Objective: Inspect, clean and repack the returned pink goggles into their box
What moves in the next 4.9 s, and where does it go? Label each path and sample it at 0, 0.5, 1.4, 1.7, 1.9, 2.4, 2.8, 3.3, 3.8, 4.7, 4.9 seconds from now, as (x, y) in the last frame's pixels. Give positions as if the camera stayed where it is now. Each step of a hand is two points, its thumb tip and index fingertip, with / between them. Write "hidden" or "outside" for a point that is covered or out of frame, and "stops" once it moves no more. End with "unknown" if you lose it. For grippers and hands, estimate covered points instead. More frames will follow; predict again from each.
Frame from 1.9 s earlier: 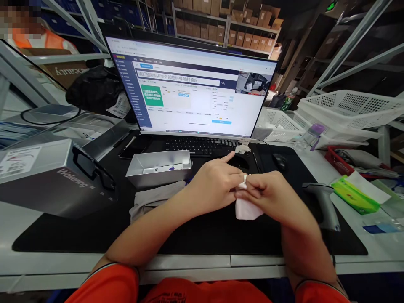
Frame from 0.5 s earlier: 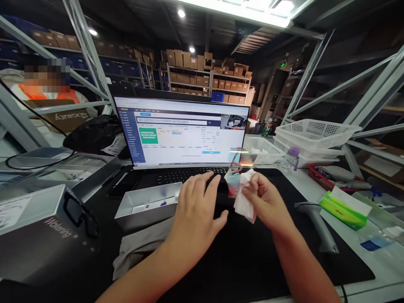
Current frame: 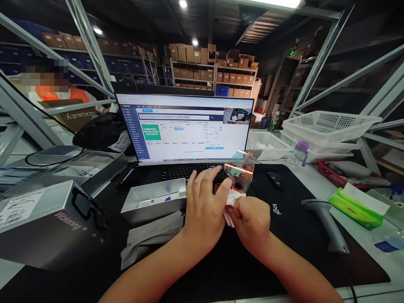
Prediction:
pink goggles with mirrored lens: (237, 178) (247, 193) (245, 191) (243, 173) (250, 186) (240, 179) (246, 190) (245, 189) (245, 192) (244, 218) (243, 222)
white cleaning tissue: (232, 203) (268, 194) (252, 192) (239, 193) (260, 186) (235, 193) (256, 190) (253, 195) (304, 185) (264, 213) (263, 215)
left hand: (222, 193)/(230, 180) (228, 205)/(246, 194) (227, 192)/(240, 187) (228, 192)/(236, 179) (227, 192)/(244, 187) (225, 188)/(227, 188) (238, 196)/(241, 192) (240, 198)/(239, 195) (234, 204)/(234, 201) (228, 214)/(230, 218) (233, 222)/(232, 222)
right hand: (229, 201)/(239, 221) (267, 169)/(286, 183) (260, 172)/(270, 189) (240, 185)/(256, 202) (264, 164)/(267, 174) (232, 191)/(248, 209) (265, 168)/(267, 182) (256, 177)/(268, 191) (321, 169)/(335, 184) (260, 223)/(276, 214) (267, 228)/(280, 215)

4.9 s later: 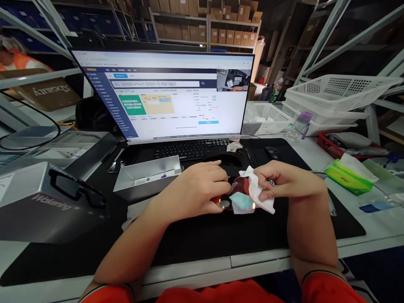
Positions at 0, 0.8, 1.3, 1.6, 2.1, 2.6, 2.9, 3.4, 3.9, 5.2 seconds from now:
pink goggles with mirrored lens: (236, 196) (240, 208) (238, 200) (228, 194) (234, 210) (239, 198) (235, 202) (235, 203) (237, 204) (224, 206)
white cleaning tissue: (258, 189) (239, 203) (257, 194) (240, 188) (244, 206) (257, 194) (246, 196) (270, 166) (274, 156) (238, 201)
left hand: (226, 196)/(225, 196) (231, 197)/(228, 201) (226, 196)/(226, 200) (225, 191)/(224, 192) (230, 202)/(224, 203) (221, 193)/(225, 198) (226, 195)/(228, 197) (217, 203)/(220, 202) (215, 201)/(221, 204) (221, 199)/(222, 200)
right hand: (261, 201)/(276, 188) (236, 200)/(264, 193) (263, 205)/(279, 187) (237, 193)/(265, 182) (236, 210)/(263, 196) (256, 202)/(276, 186) (235, 200)/(258, 187) (275, 162)/(283, 157) (272, 140)/(279, 141) (233, 191)/(243, 190)

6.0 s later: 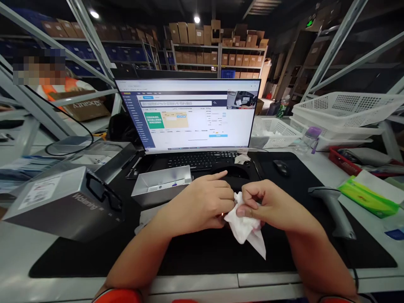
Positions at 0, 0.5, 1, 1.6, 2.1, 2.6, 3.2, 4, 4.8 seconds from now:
pink goggles with mirrored lens: (234, 205) (235, 199) (242, 206) (236, 180) (227, 157) (243, 162) (242, 174) (237, 170) (238, 158)
white cleaning tissue: (245, 224) (241, 222) (266, 205) (293, 146) (233, 166) (241, 173) (251, 160) (246, 157) (235, 169)
left hand: (229, 213)/(225, 214) (231, 213)/(227, 215) (223, 206)/(225, 210) (219, 190)/(219, 190) (220, 173)/(217, 170) (240, 190)/(236, 180) (241, 187)/(240, 181) (234, 180)/(233, 175) (232, 182)/(230, 183)
right hand: (233, 214)/(255, 208) (234, 206)/(254, 207) (266, 201)/(287, 194) (315, 139)/(320, 156) (232, 177)/(246, 187) (246, 178)/(262, 196) (253, 165)/(269, 183) (253, 164)/(259, 184) (234, 179)/(250, 202)

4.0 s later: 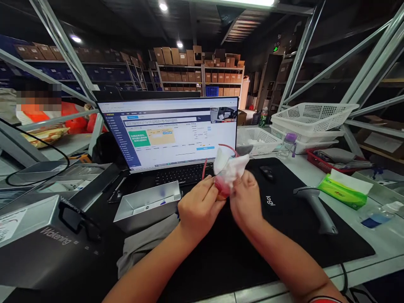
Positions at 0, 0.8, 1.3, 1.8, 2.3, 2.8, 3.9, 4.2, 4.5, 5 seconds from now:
pink goggles with mirrored lens: (223, 181) (223, 169) (236, 188) (225, 172) (225, 189) (226, 187) (222, 215) (223, 217) (237, 226) (221, 220)
white cleaning tissue: (230, 167) (221, 180) (244, 168) (219, 189) (238, 173) (241, 177) (234, 214) (235, 217) (231, 222) (232, 219)
left hand: (221, 190)/(221, 186) (220, 193)/(218, 195) (225, 200)/(228, 199) (216, 191)/(217, 191) (218, 196)/(221, 196) (217, 197)/(224, 194) (222, 212)/(225, 214) (222, 212)/(222, 213) (226, 216)/(224, 221) (225, 214)/(224, 216)
right hand: (235, 174)/(245, 192) (220, 190)/(238, 211) (247, 167)/(264, 183) (216, 194)/(235, 211) (235, 176)/(258, 193) (239, 175)/(261, 186) (231, 214)/(253, 206) (235, 219)/(256, 204) (230, 219)/(252, 206) (229, 220)/(252, 207)

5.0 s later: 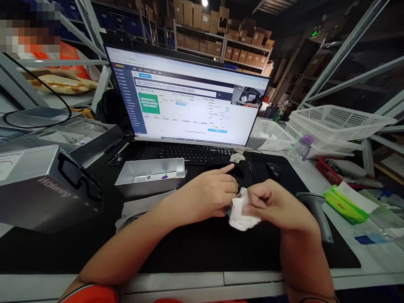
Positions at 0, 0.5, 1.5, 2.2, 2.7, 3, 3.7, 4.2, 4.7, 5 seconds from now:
pink goggles with mirrored lens: (230, 210) (238, 191) (233, 159) (236, 174) (232, 163) (240, 164) (245, 182) (237, 180) (230, 172) (239, 189)
white cleaning tissue: (243, 211) (253, 200) (250, 168) (241, 191) (257, 160) (229, 179) (257, 166) (252, 165) (326, 167) (270, 171)
left hand: (235, 204)/(232, 206) (224, 192)/(239, 182) (232, 170)/(230, 159) (233, 187)/(239, 171) (222, 173)/(230, 148) (232, 177)/(232, 156) (233, 186)/(244, 166) (226, 185)/(243, 176) (214, 170)/(224, 156) (222, 182)/(236, 170)
right hand: (240, 212)/(267, 204) (255, 203)/(281, 199) (255, 178)/(268, 194) (238, 195)/(234, 207) (269, 162)/(272, 173) (229, 181)/(248, 202) (260, 162)/(271, 183) (257, 161)/(268, 180) (323, 164)/(351, 192) (270, 174)/(296, 195)

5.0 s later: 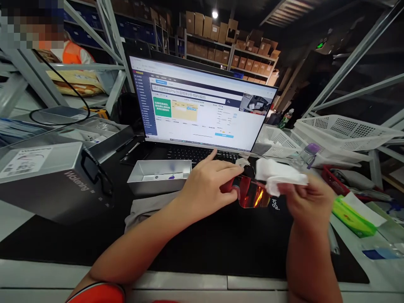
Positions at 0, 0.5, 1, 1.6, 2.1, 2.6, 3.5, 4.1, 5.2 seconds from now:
pink goggles with mirrored lens: (247, 192) (244, 193) (240, 194) (250, 159) (258, 167) (254, 183) (261, 187) (259, 182) (267, 174)
white cleaning tissue: (278, 176) (243, 200) (243, 211) (250, 180) (249, 196) (269, 170) (274, 178) (270, 173) (259, 180)
left hand: (231, 184)/(245, 173) (238, 187)/(245, 186) (237, 188)/(245, 188) (229, 189)/(240, 171) (252, 195)/(249, 179) (243, 191)/(252, 184) (243, 195)/(255, 188) (244, 191)/(255, 186) (245, 187)/(247, 188)
right hand: (278, 179)/(303, 200) (242, 199)/(266, 206) (242, 207)/(271, 210) (255, 183)/(269, 193) (254, 196)/(279, 217) (273, 167)/(280, 181) (278, 173)/(296, 186) (275, 173)/(284, 188) (268, 186)/(269, 214)

